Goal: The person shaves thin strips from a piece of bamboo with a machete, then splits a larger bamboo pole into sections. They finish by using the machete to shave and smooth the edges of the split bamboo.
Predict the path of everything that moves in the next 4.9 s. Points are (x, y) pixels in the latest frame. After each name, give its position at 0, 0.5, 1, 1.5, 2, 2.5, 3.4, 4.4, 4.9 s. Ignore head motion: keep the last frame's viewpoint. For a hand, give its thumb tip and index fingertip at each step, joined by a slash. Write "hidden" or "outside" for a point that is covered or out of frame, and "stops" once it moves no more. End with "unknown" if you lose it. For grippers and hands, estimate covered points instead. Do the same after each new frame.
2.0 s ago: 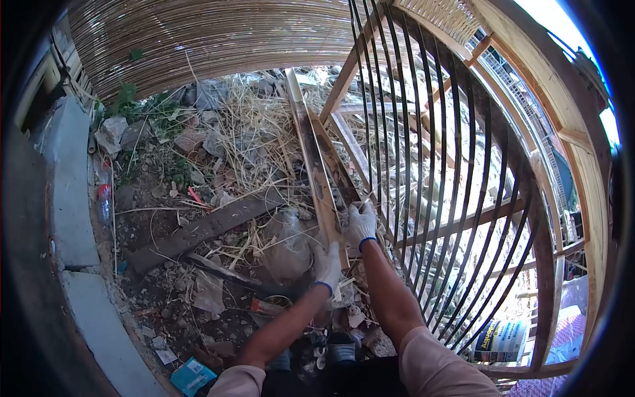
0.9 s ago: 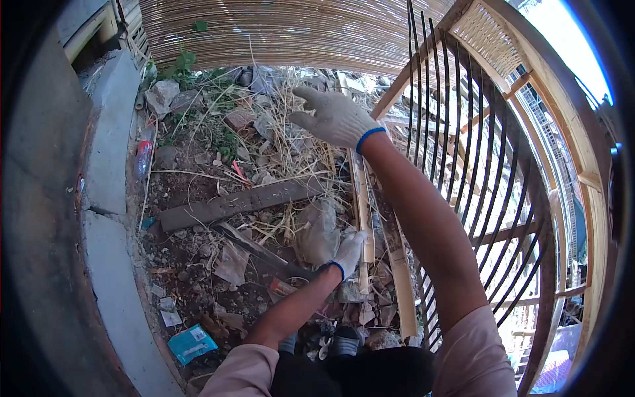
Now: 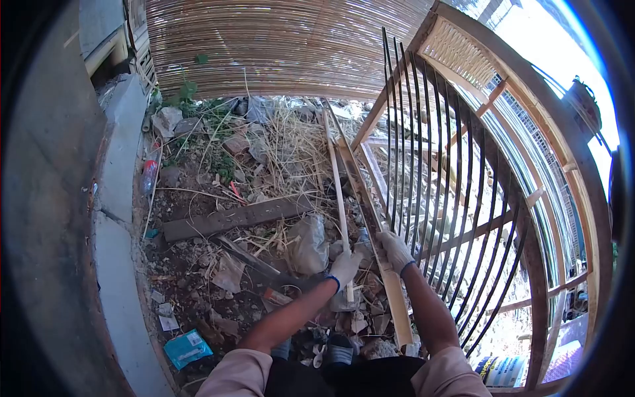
wide split bamboo piece with dark patches: (361, 197) (347, 195) (280, 171) (226, 92) (174, 51) (181, 59) (174, 26) (234, 18) (258, 129)
machete with a black handle: (264, 268) (264, 268) (264, 268) (264, 268) (257, 263) (258, 264) (320, 237) (377, 185) (428, 218)
narrow pale bamboo slat: (339, 198) (361, 196) stops
left hand: (358, 252)/(354, 259) (331, 204)/(330, 205) (258, 149)/(290, 154) (202, 80)/(253, 84) (199, 69)/(182, 72) (211, 85)/(190, 89) (181, 51)/(179, 53) outside (216, 37)/(217, 48)
right hand: (379, 236)/(377, 240) (365, 317)/(377, 302) (340, 301)/(340, 287) (335, 278)/(338, 270) (276, 300)/(282, 285) (280, 291)/(291, 274) (347, 290)/(346, 291) (388, 265)/(385, 245) (432, 317)/(425, 294)

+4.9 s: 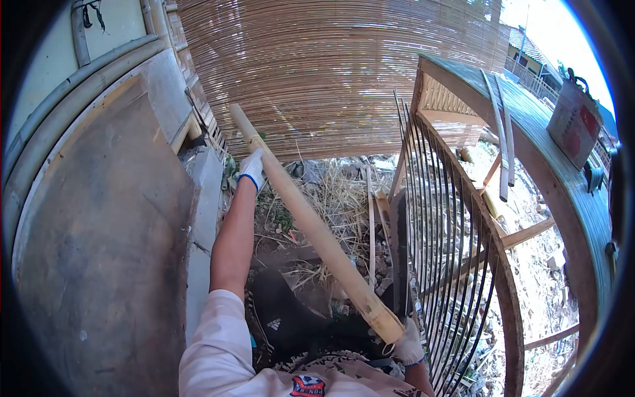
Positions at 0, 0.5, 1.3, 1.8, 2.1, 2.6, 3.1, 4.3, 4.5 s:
wide split bamboo piece with dark patches: (294, 200) (327, 245) (316, 157) (282, 132) (275, 134) (269, 137) (275, 127) (281, 133) (281, 139)
machete with a black handle: (400, 258) (458, 238) (367, 79) (319, 86) (315, 105) (291, 150) (296, 134) (295, 79) (294, 91)
left hand: (258, 145)/(262, 149) (294, 210)/(297, 210) (276, 147)/(271, 118) (266, 68)/(268, 52) (256, 65)/(262, 47) (242, 58)/(256, 41) (253, 52)/(269, 34) (271, 37)/(278, 21) (273, 40)/(279, 28)
right hand: (382, 327)/(384, 311) (407, 308)/(404, 298) (325, 149)/(331, 151) (302, 171)/(318, 165) (303, 199)/(314, 193) (303, 243)/(312, 233) (302, 226)/(313, 220) (302, 98)/(301, 131) (302, 116)/(303, 143)

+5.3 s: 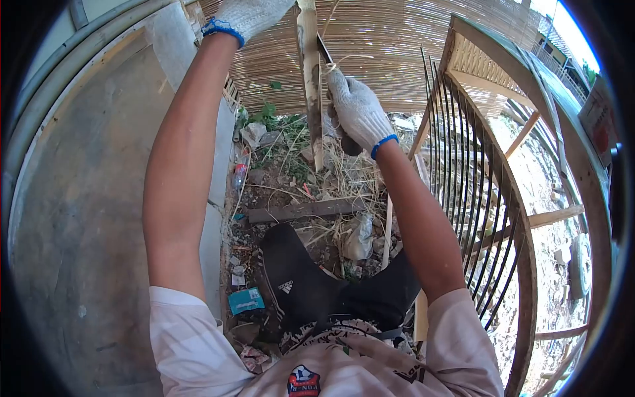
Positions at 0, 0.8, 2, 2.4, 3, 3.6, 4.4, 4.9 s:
wide split bamboo piece with dark patches: (311, 74) (295, 75) hidden hidden (299, 76) (293, 64) (292, 75) (277, 75)
machete with a black handle: (325, 55) (318, 95) hidden hidden (323, 117) (316, 134) (328, 174) (330, 180)
long thin bamboo shaving: (330, 15) hidden hidden hidden (367, 55) (362, 57) (358, 75) (316, 77)
right hand: (332, 72)/(331, 96) (320, 110)/(337, 122) unknown

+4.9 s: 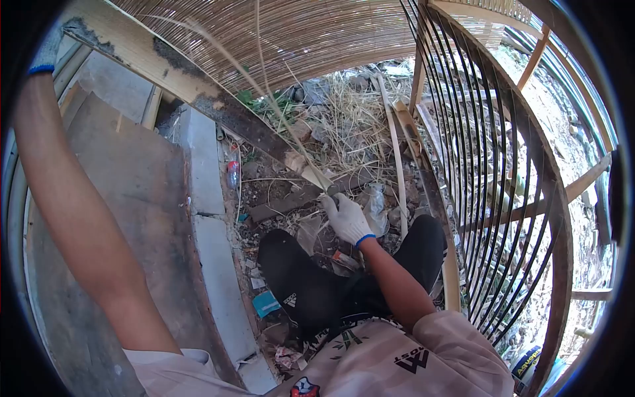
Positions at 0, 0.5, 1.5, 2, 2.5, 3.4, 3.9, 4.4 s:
wide split bamboo piece with dark patches: (189, 84) (188, 86) (186, 89) (183, 97) (182, 90) (168, 109) (143, 135) (118, 148)
machete with a black handle: (314, 171) (310, 164) (342, 196) (325, 190) (344, 185) (434, 145) (398, 142) (345, 59)
long thin bamboo shaving: (261, 55) (272, 51) (334, 72) (249, 70) (422, 107) (482, 88) (502, 69) (305, 48)
right hand: (320, 198)/(330, 201) (322, 196)/(327, 209) (342, 205)/(350, 217) (331, 202)/(343, 205) (354, 200)/(370, 196) (393, 192)/(396, 194) (374, 161)/(372, 171) (333, 84)/(344, 98)

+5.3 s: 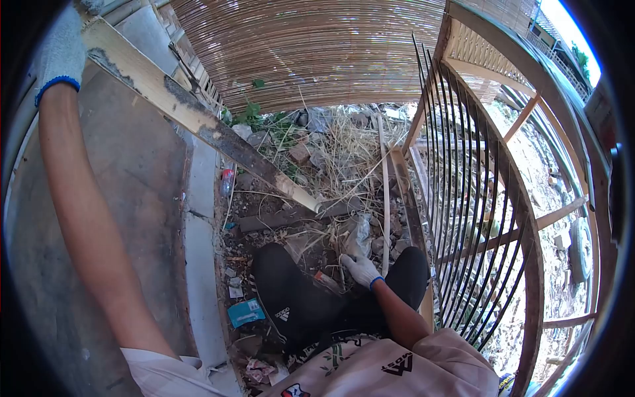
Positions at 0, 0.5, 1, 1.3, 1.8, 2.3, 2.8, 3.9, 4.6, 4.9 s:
wide split bamboo piece with dark patches: (186, 109) (127, 146) (112, 133) (100, 148) (90, 178) (109, 172) (98, 128) (276, 172) (276, 197) (263, 192)
machete with a black handle: (335, 243) (346, 212) (307, 226) (329, 128) (389, 173) (336, 144) (340, 150) (270, 81) (244, 104) (207, 113)
right hand: (343, 256)/(348, 262) (365, 226)/(374, 222) (339, 225)/(349, 212) (322, 139)/(336, 141) (359, 199)/(362, 183) (329, 149)/(343, 152) (351, 179)/(351, 188) (315, 252)/(330, 213) (297, 264)/(311, 228) (289, 266)/(302, 230)

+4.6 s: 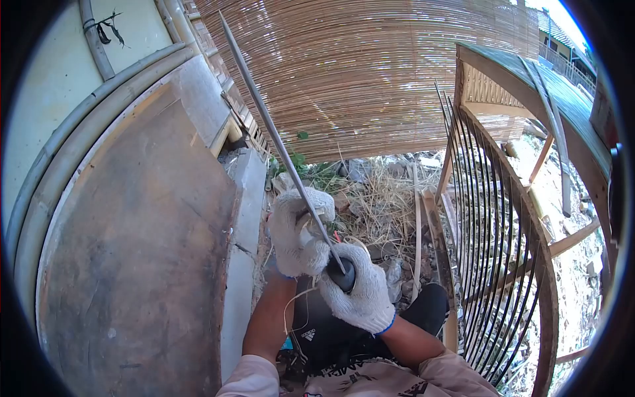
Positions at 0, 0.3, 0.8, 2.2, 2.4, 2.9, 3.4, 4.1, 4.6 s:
wide split bamboo piece with dark patches: (308, 228) (299, 223) (297, 215) (311, 206) (313, 205) (320, 206) (321, 207) (318, 202) (304, 205)
machete with a black handle: (288, 164) (263, 168) (257, 171) (274, 161) (270, 168) (268, 174) (274, 175) (284, 168) (294, 160)
left hand: (320, 228)/(305, 195) (298, 219)/(280, 194) (296, 220)/(279, 214) (308, 218)/(303, 211) (310, 217)/(301, 208) (317, 219)/(301, 203) (308, 215)/(291, 198) (307, 205)/(300, 196) (303, 201)/(297, 191)
right hand: (318, 277)/(331, 251) (313, 279)/(325, 253) (310, 279)/(323, 253) (320, 271)/(334, 248) (323, 270)/(337, 247) (330, 272)/(345, 244) (326, 278)/(342, 246) (327, 270)/(342, 241) (321, 267)/(336, 242)

